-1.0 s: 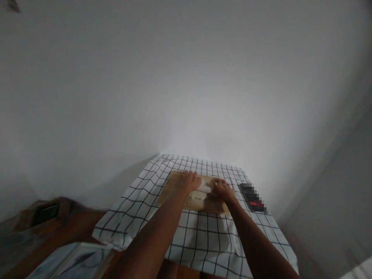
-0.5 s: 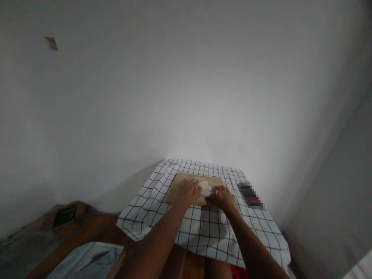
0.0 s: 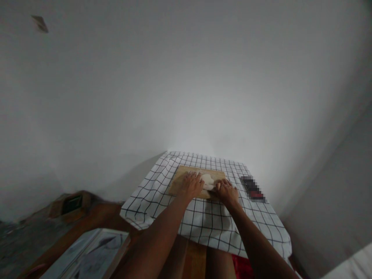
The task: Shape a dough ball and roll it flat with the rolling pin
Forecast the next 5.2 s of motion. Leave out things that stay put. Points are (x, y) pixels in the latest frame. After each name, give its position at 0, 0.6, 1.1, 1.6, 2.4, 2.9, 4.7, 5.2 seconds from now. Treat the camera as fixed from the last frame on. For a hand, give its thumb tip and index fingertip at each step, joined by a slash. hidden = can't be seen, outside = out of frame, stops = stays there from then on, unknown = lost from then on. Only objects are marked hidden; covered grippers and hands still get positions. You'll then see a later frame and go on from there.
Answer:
wooden rolling pin: (209, 188) (210, 181) (209, 183) (208, 186) (208, 181) (207, 186) (208, 184) (209, 177)
left hand: (202, 181)/(201, 174) (204, 171)/(203, 168) (201, 176)/(202, 173) (199, 179)/(201, 174) (202, 172)/(201, 167) (198, 180)/(199, 175) (200, 176)/(200, 173) (202, 164)/(200, 163)
right hand: (220, 184)/(218, 184) (220, 175)/(219, 174) (219, 179)/(219, 177) (218, 183)/(217, 183) (219, 174)/(218, 174) (218, 184)/(217, 185) (218, 181)/(216, 180) unknown

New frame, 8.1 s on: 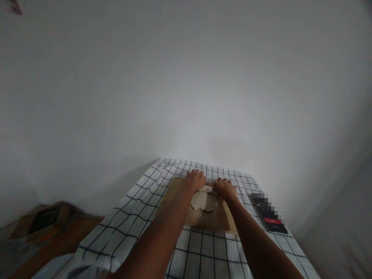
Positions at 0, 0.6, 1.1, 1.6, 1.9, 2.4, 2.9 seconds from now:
wooden rolling pin: (208, 189) (209, 197) (210, 201) stops
left hand: (204, 177)/(202, 177) (201, 189)/(200, 188) (201, 194)/(202, 195) (193, 189)/(193, 194) stops
right hand: (218, 183)/(218, 183) (218, 194)/(216, 193) (219, 202)/(221, 201) stops

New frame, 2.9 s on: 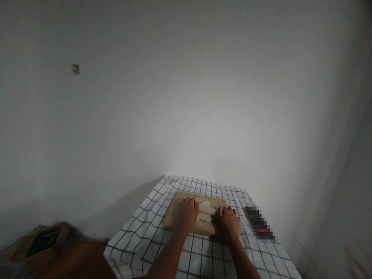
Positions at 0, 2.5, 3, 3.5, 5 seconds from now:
wooden rolling pin: (208, 211) (212, 213) (210, 213) (221, 200) (222, 200)
left hand: (195, 202)/(196, 206) (201, 204)/(196, 208) (198, 203)/(196, 207) (191, 199)/(193, 199) (205, 219)/(208, 206)

